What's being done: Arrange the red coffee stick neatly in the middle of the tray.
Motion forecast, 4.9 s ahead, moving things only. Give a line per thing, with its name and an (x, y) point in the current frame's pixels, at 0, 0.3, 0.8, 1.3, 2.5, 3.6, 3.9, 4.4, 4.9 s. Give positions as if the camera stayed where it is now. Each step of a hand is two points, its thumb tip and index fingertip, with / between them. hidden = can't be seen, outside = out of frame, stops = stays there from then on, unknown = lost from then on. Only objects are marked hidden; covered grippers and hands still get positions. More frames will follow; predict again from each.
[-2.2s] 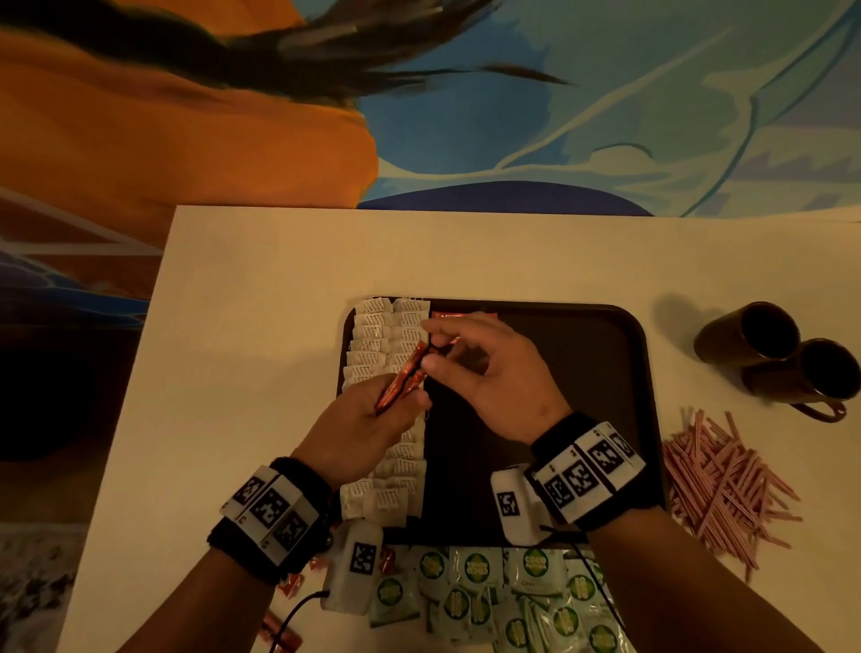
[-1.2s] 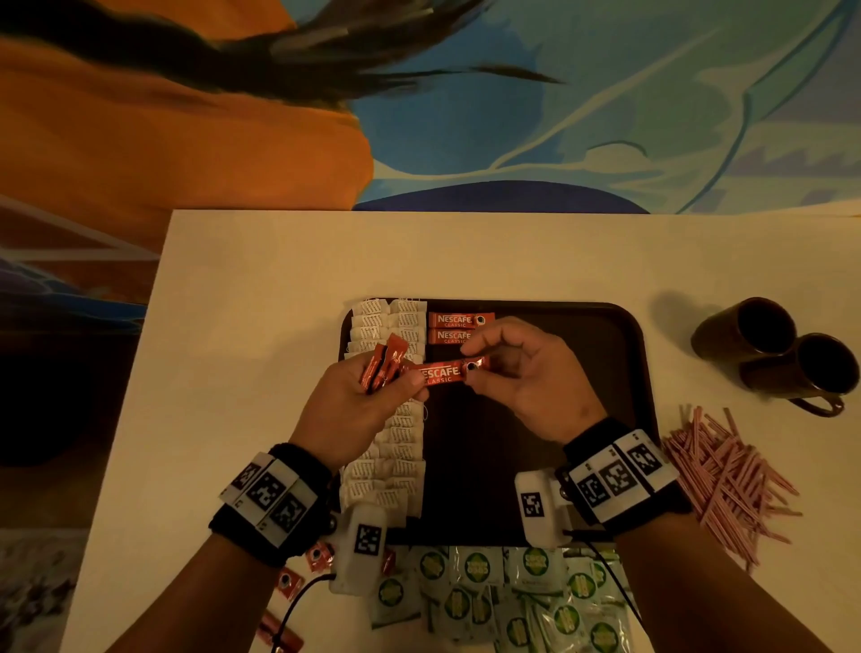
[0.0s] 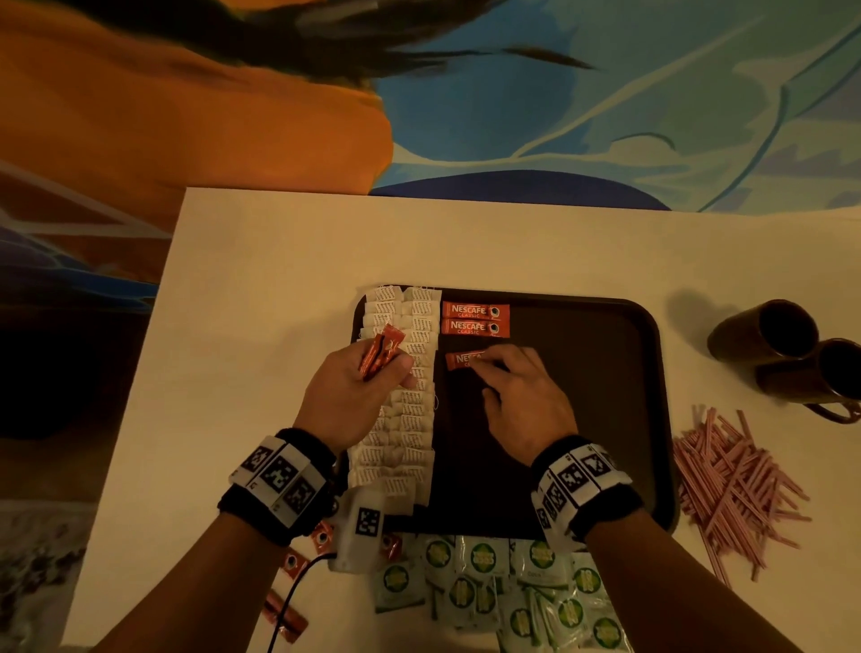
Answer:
red Nescafe coffee stick: hidden hidden hidden hidden (430, 380) (458, 386) (468, 385) (471, 382) (470, 363)
bunch of red coffee sticks: (381, 351) (378, 356) (376, 359) (379, 359) (404, 385) (400, 375) (391, 375) (374, 377) (377, 377)
left hand: (406, 352)/(409, 366) (404, 355)/(408, 371) (400, 358)/(406, 364) (403, 360)/(409, 371) (443, 390)/(443, 400) (435, 384)/(435, 394) (425, 379)/(426, 399) (406, 379)/(406, 405) (409, 380)/(409, 405)
right hand: (488, 395)/(472, 362) (476, 388)/(465, 351) (476, 380)/(468, 345) (476, 382)/(466, 346) (451, 357)/(449, 349) (485, 387)/(481, 366) (496, 379)/(503, 362) (491, 390)/(488, 372) (480, 407)/(467, 367)

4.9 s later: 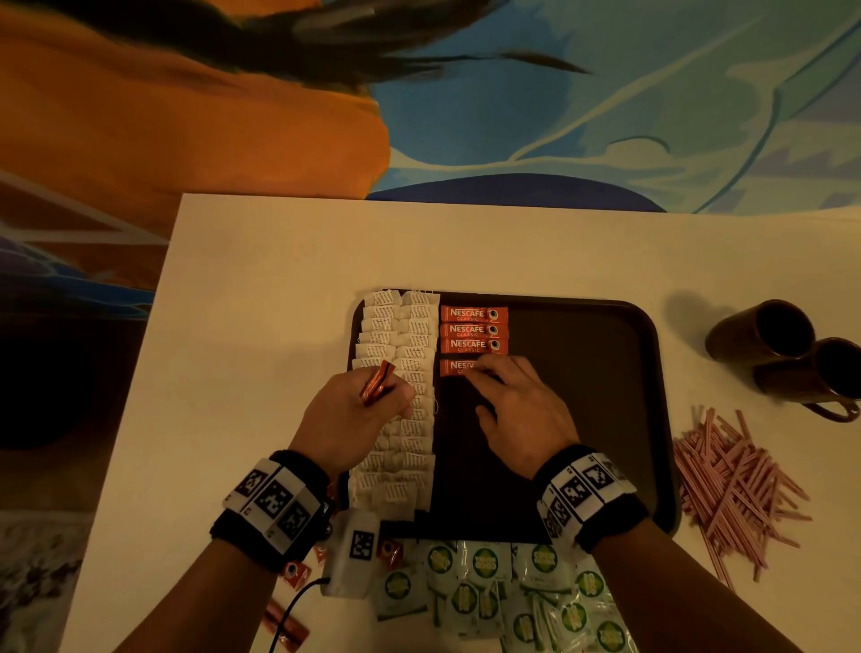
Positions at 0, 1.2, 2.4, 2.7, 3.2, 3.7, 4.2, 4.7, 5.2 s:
red Nescafe coffee stick: hidden (429, 405) (460, 385) (462, 395) (479, 396) (473, 393) (470, 381) stops
bunch of red coffee sticks: (377, 382) (417, 411) hidden hidden hidden hidden hidden hidden hidden
left hand: (409, 384)/(409, 410) (455, 413)/(459, 429) (450, 384)/(447, 384) (451, 391)/(448, 393) (421, 386)/(420, 392) (391, 407)/(419, 388) (380, 416)/(411, 392) (386, 417)/(415, 393) (417, 408)/(421, 384)
right hand: (480, 410)/(467, 371) (444, 394)/(442, 391) (472, 395)/(471, 367) (481, 391)/(479, 382) (500, 392)/(504, 382) (483, 423)/(471, 396) (478, 416)/(470, 384) (474, 411)/(470, 379) (456, 397)/(452, 380)

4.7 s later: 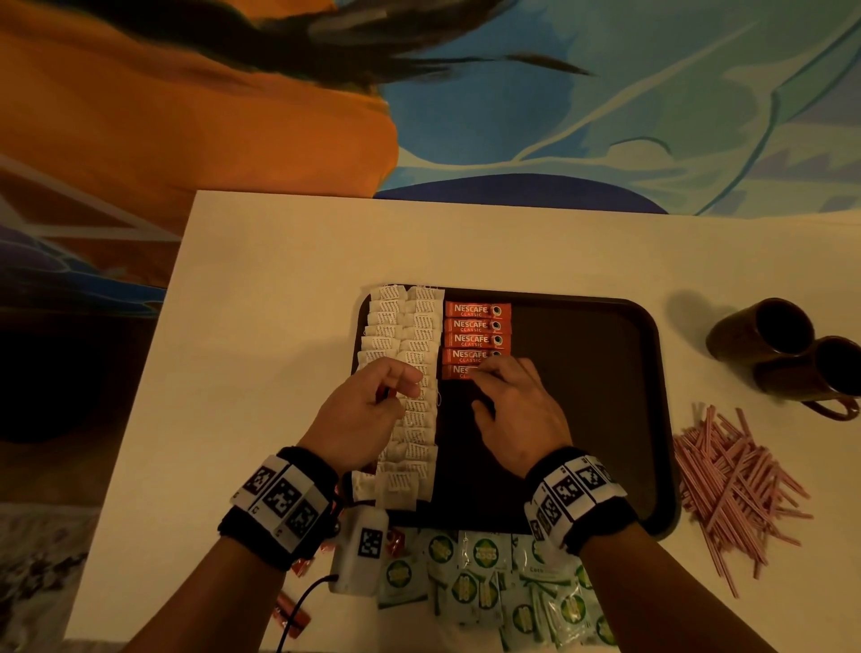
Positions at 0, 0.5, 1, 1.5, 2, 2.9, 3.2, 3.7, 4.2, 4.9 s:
red Nescafe coffee stick: hidden (423, 427) (430, 384) (443, 391) (467, 407) (479, 409) (485, 408) (475, 397) (475, 386) (474, 388)
left hand: (391, 406)/(419, 383) (421, 397)/(425, 374) (409, 367)/(411, 366) (427, 397)/(422, 376) (454, 450)/(450, 419) (424, 397)/(427, 386) (422, 398)/(428, 389) (343, 400)/(347, 381) (344, 409)/(344, 398) (314, 467)/(313, 438)
right hand: (477, 404)/(472, 373) (459, 388)/(455, 371) (448, 395)/(448, 386) (455, 393)/(459, 371) (473, 391)/(479, 358) (493, 408)/(505, 391) (495, 426)/(487, 401) (476, 432)/(469, 396) (471, 428)/(470, 386) (466, 423)/(463, 388)

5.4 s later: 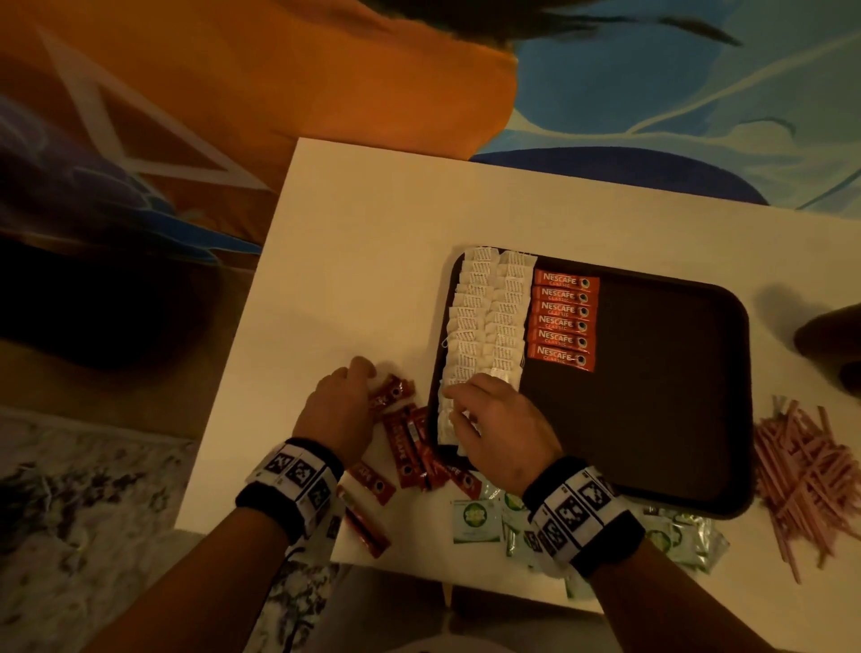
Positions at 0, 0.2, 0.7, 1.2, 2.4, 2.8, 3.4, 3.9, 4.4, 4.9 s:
red Nescafe coffee stick: (370, 481) (370, 481) (343, 461) (396, 402) (479, 381) (541, 385) (569, 386) (556, 380) (556, 371) (552, 372)
bunch of red coffee sticks: (387, 394) (386, 395) (330, 379) (346, 443) (424, 337) (495, 343) (479, 355) (477, 357) (472, 356) (469, 356)
left hand: (372, 411)/(371, 378) (364, 412)/(367, 391) (319, 420)/(325, 389) (352, 477)/(353, 444) (447, 349)/(441, 358) (522, 371)/(506, 376) (504, 362)/(488, 372) (498, 367)/(484, 373) (491, 366)/(477, 374) (487, 366)/(478, 371)
right hand: (455, 412)/(442, 393) (425, 422)/(415, 411) (353, 478)/(352, 449) (392, 409)/(405, 412) (492, 387)/(489, 385) (560, 389)/(558, 393) (601, 389)/(614, 370) (553, 417)/(546, 379) (555, 406)/(555, 366) (557, 397)/(560, 358)

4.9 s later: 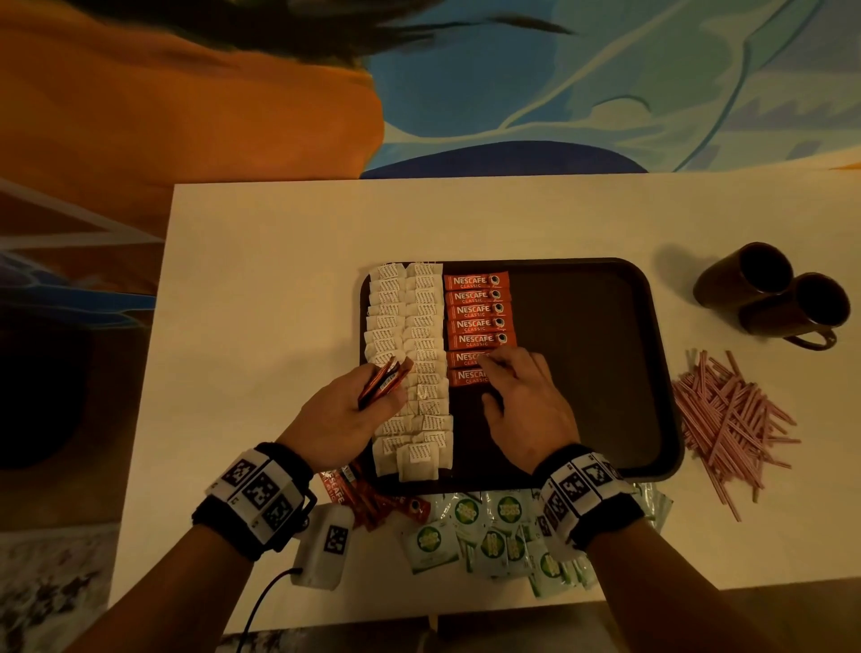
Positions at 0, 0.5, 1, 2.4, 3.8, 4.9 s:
red Nescafe coffee stick: hidden hidden (428, 400) (471, 412) (480, 391) hidden
bunch of red coffee sticks: (385, 382) (386, 386) (414, 398) (414, 389) (391, 390) (416, 399)
left hand: (404, 388)/(399, 395) (408, 394)/(402, 394) (441, 415)/(429, 412) (440, 410)/(438, 406) (413, 403)/(415, 400) (453, 413)/(447, 415)
right hand: (487, 399)/(483, 360) (480, 412)/(468, 377) (447, 389)/(444, 361) (493, 411)/(498, 391) (484, 427)/(476, 390) (457, 390)/(462, 382)

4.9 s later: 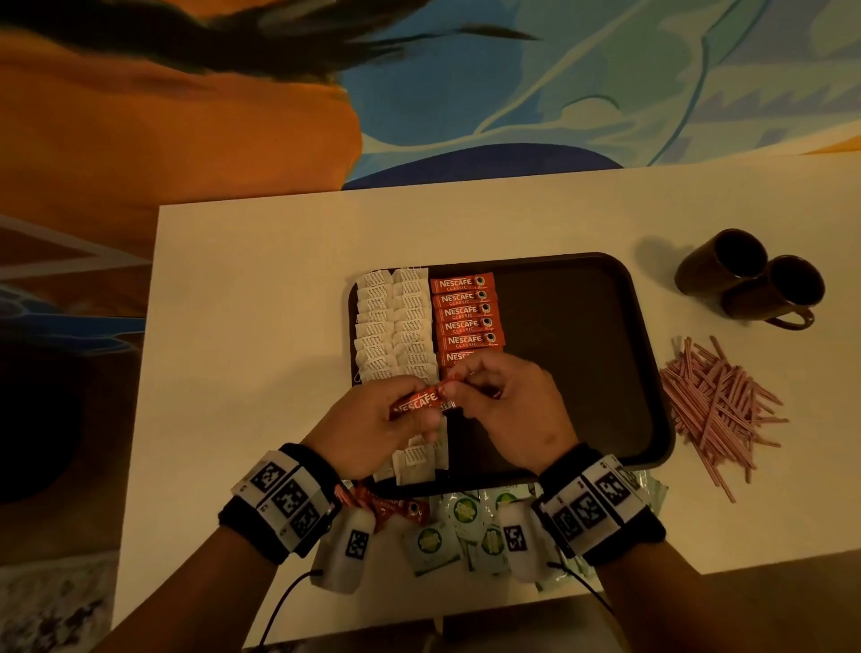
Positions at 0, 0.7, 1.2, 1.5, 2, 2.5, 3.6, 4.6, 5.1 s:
red Nescafe coffee stick: (424, 399) (450, 396) (464, 403) (490, 417) (485, 424) (478, 410) (479, 407) hidden hidden
bunch of red coffee sticks: (406, 401) (391, 393) (412, 380) (394, 388) (392, 395) (393, 399) (414, 403) (457, 409) (480, 415)
left hand: (443, 413)/(439, 415) (426, 413)/(413, 403) (442, 404)/(423, 396) (423, 407)/(405, 404) (418, 408)/(404, 409) (415, 413)/(403, 414) (434, 413)/(428, 417) (444, 418)/(450, 409) (460, 431)/(454, 414)
right hand: (446, 389)/(451, 381) (479, 389)/(483, 389) (488, 395)/(485, 392) (512, 409)/(515, 406) (496, 439)/(483, 419) (487, 436)/(471, 409) (503, 397)/(505, 373) (480, 410)/(479, 393) (507, 421)/(509, 409)

